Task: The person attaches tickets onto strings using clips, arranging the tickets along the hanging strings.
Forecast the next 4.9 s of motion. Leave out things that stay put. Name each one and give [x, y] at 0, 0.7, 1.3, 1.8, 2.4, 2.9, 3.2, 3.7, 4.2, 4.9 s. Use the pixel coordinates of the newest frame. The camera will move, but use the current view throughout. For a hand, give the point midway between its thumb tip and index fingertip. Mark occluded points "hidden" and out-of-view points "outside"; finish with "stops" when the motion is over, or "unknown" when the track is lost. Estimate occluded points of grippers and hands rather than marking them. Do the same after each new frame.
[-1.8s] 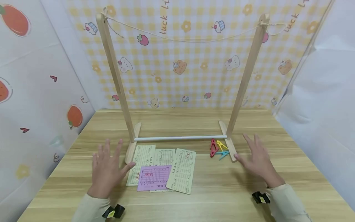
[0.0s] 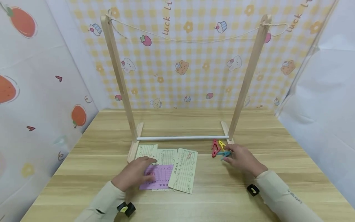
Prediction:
purple paper ticket: [158, 177] [158, 177] [158, 177] [157, 176] [156, 177] [154, 176] [154, 176] [154, 174] [154, 171] [155, 167]
pale green paper ticket: [184, 171] [184, 171] [184, 171] [182, 169] [181, 168] [180, 168] [178, 166] [179, 165] [177, 163] [177, 158]
left hand: [153, 172] [155, 174] [155, 174] [153, 171] [149, 170] [149, 170] [148, 170] [148, 168] [147, 164] [146, 161]
right hand: [222, 155] [221, 158] [220, 158] [220, 161] [221, 162] [221, 162] [220, 161] stops

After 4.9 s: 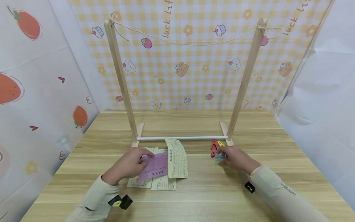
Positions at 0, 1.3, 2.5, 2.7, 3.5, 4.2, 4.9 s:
purple paper ticket: [155, 166] [157, 154] [160, 148] [158, 146] [158, 142] stops
light blue clothespin: [221, 157] [218, 156] [216, 154] [214, 153] [211, 151] [209, 148] [205, 145]
pale green paper ticket: [177, 158] [193, 168] stops
left hand: [146, 160] [144, 153] [148, 148] [149, 145] [150, 141] [148, 140] [151, 135]
right hand: [217, 160] [216, 158] [213, 157] [213, 157] [209, 155] [207, 153] [204, 149]

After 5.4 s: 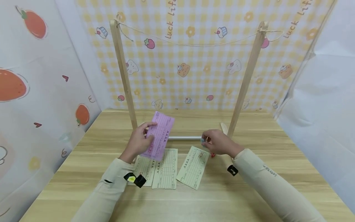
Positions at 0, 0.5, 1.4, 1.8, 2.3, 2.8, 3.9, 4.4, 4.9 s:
purple paper ticket: [158, 136] [159, 133] [159, 127] [159, 125] [160, 121] [159, 117] [159, 109] [157, 105] [157, 102]
light blue clothespin: [203, 141] [200, 137] [196, 131] [195, 128] [194, 125] [191, 121] [190, 109] [188, 103] [185, 98]
left hand: [153, 130] [151, 127] [150, 122] [150, 120] [151, 117] [151, 113] [150, 106] [147, 102] [147, 99]
right hand: [201, 145] [198, 141] [193, 135] [192, 131] [190, 126] [188, 122] [187, 112] [184, 106] [181, 100]

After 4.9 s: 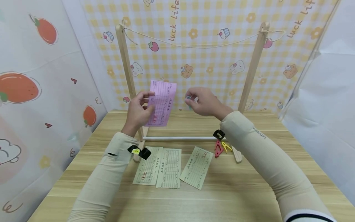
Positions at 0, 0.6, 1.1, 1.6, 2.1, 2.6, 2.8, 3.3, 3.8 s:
purple paper ticket: [160, 103] [161, 98] [160, 93] [156, 88] [155, 84] [153, 79] [151, 77] [151, 73] [150, 69]
light blue clothespin: [188, 99] [187, 95] [183, 90] [179, 84] [175, 78] [172, 70] [171, 66] [170, 58] [167, 48]
left hand: [151, 100] [151, 95] [149, 90] [146, 84] [144, 80] [141, 74] [141, 73] [140, 70] [139, 65]
right hand: [184, 101] [180, 94] [177, 86] [174, 80] [171, 73] [168, 64] [167, 61] [166, 50] [165, 38]

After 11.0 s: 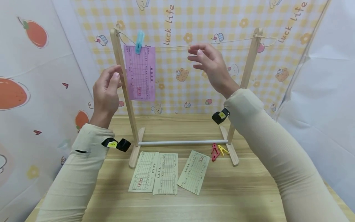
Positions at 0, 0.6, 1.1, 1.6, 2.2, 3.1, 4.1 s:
left hand: [116, 68] [125, 81] [133, 95] [140, 113] [139, 127] [144, 141] [146, 157]
right hand: [191, 49] [203, 70] [209, 86] [211, 105] [216, 126] [220, 140] [211, 155]

